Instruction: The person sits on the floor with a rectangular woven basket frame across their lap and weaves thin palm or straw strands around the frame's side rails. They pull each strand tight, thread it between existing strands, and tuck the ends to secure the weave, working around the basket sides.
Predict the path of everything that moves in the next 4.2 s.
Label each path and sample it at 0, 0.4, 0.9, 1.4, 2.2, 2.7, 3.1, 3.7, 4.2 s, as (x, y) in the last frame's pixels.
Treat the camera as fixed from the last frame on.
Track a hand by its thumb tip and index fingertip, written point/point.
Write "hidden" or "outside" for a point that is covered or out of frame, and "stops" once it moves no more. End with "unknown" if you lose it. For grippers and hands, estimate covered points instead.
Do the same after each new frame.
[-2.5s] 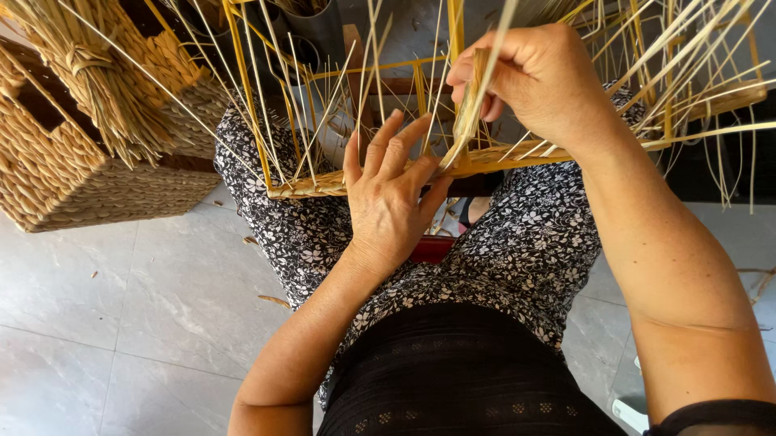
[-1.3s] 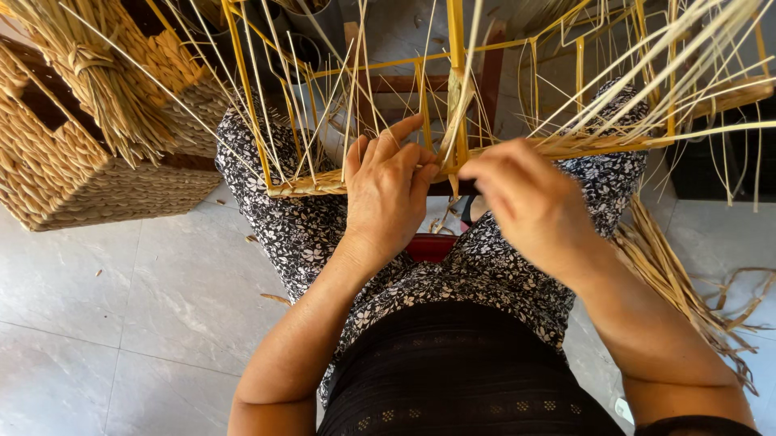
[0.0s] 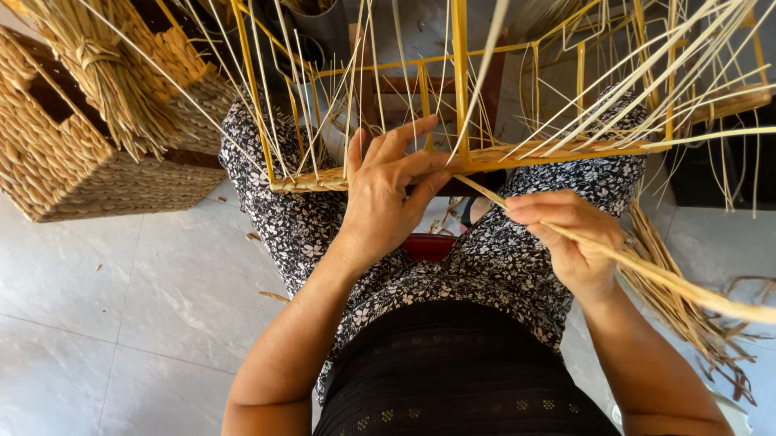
flat tan weaving strand: (612, 254) (488, 309) (475, 54) (470, 76) (451, 106) (451, 120) (450, 125) (478, 263) (605, 191)
left hand: (443, 178)/(450, 164) (441, 164)/(443, 164) (447, 202)/(442, 185) (442, 176)/(433, 162) (441, 177)/(426, 161) (439, 170)/(429, 170) (440, 164)/(426, 162) (441, 162)/(428, 161) (444, 171)/(438, 171)
right hand: (529, 218)/(521, 217) (458, 294)/(456, 279) outside/(487, 4) (476, 16)/(469, 20) (446, 76)/(437, 82) (470, 105)/(455, 83) (450, 194)/(455, 184) (451, 218)/(442, 210) (539, 177)/(522, 175)

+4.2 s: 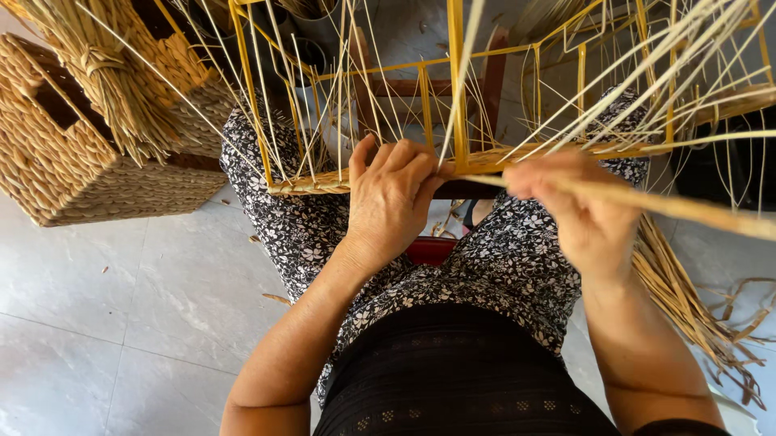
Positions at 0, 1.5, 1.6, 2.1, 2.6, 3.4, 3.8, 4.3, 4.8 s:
flat tan weaving strand: (606, 194) (456, 116) (457, 117) (451, 134) (477, 224) (594, 206) (604, 148) (506, 74) (490, 121)
left hand: (445, 174)/(439, 174) (443, 182)/(427, 164) (442, 183)/(424, 164) (448, 173)/(436, 167) (442, 172)/(426, 173) (430, 179)/(433, 171) (407, 180)/(405, 167) (453, 180)/(452, 154) (457, 181)/(450, 175)
right hand: (540, 180)/(523, 178) (443, 90)/(434, 97) (441, 88)/(432, 95) (478, 126)/(471, 100) (511, 260)/(521, 257) (533, 195)/(516, 196) (520, 141)/(513, 135) (513, 46)/(500, 28) (489, 87)/(481, 83)

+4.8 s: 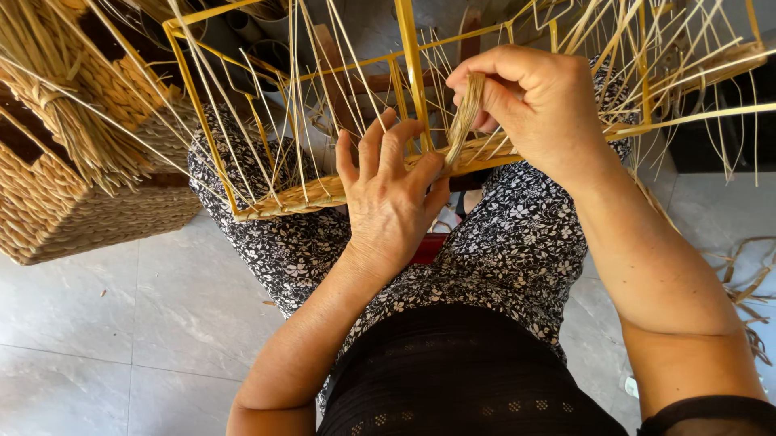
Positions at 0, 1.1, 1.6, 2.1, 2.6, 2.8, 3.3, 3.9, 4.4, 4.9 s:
flat tan weaving strand: (467, 111) (457, 133) (458, 142) (456, 245) (477, 262) (504, 270) (568, 150) (454, 123) stops
left hand: (441, 175)/(433, 171) (436, 174)/(431, 166) (440, 171)/(424, 159) (437, 171)/(425, 163) (427, 188)/(432, 167) (422, 181)/(436, 164) (449, 174)/(437, 164) (446, 186)/(435, 158) (446, 179)/(431, 162) (439, 176)/(432, 149)
right hand: (462, 76)/(454, 73) (477, 177)/(471, 169) (476, 256)/(477, 242) (470, 319)/(471, 318) (447, 230)/(439, 217) (460, 242)/(454, 223) (476, 145)/(470, 125) (460, 91)/(448, 83) (455, 95)/(445, 91) (462, 98)/(443, 93)

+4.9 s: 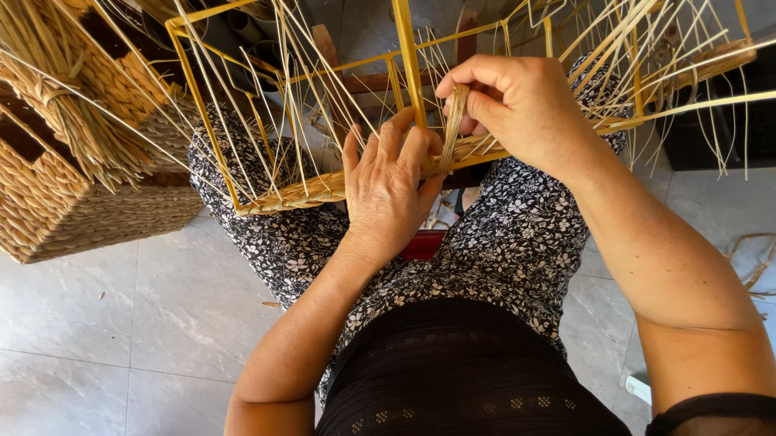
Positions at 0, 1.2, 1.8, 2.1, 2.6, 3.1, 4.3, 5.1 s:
flat tan weaving strand: (455, 121) (469, 239) (522, 257) (512, 118) (405, 186) (451, 80) (458, 138) (452, 183)
left hand: (438, 173)/(431, 145) (447, 161)/(430, 154) (435, 179)/(468, 145) (452, 176)/(454, 159) (444, 166)/(442, 158) (437, 171)/(432, 178) (442, 195)/(427, 174) (428, 200)/(422, 175)
right hand: (459, 95)/(441, 90) (468, 207)/(454, 198) (479, 231)/(480, 221) (520, 163)/(512, 142) (452, 179)/(452, 175) (443, 160)/(435, 152) (445, 130)/(443, 127) (451, 161)/(438, 140)

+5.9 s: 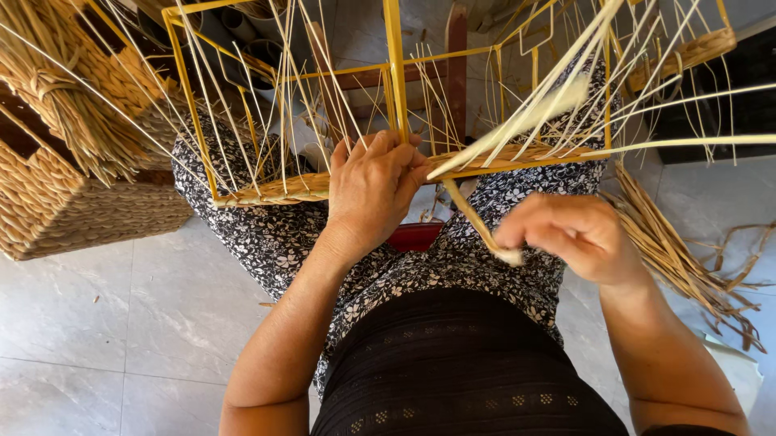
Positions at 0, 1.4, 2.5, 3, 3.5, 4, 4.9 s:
flat tan weaving strand: (479, 225) (452, 89) (444, 143) (444, 164) (451, 146) (440, 223) (453, 127)
left hand: (427, 168)/(418, 166) (420, 206)/(415, 187) (438, 180)/(423, 168) (432, 187)/(429, 167) (435, 165)/(427, 167) (440, 164)/(428, 163) (443, 172)/(442, 162)
right hand: (511, 238)/(499, 232) (453, 90)/(500, 1) (450, 128)/(437, 120) (452, 151)/(435, 140) (445, 190)/(447, 181) (468, 213)/(449, 201) (479, 178)/(472, 159)

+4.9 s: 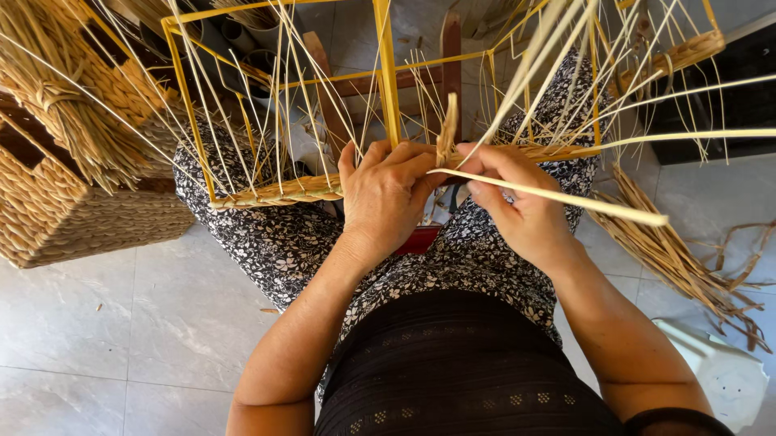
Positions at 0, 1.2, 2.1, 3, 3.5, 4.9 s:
flat tan weaving strand: (449, 131) (440, 154) (444, 146) (460, 187) (468, 210) (457, 126)
left hand: (440, 176)/(438, 165) (446, 185)/(428, 156) (444, 185)/(427, 158) (438, 167)/(433, 166) (440, 164)/(430, 168) (451, 165)/(439, 159)
right hand: (475, 181)/(468, 162) (440, 142)/(439, 135) (449, 125)/(449, 119) (464, 209)/(468, 201) (463, 200)/(453, 191) (465, 128)/(453, 118)

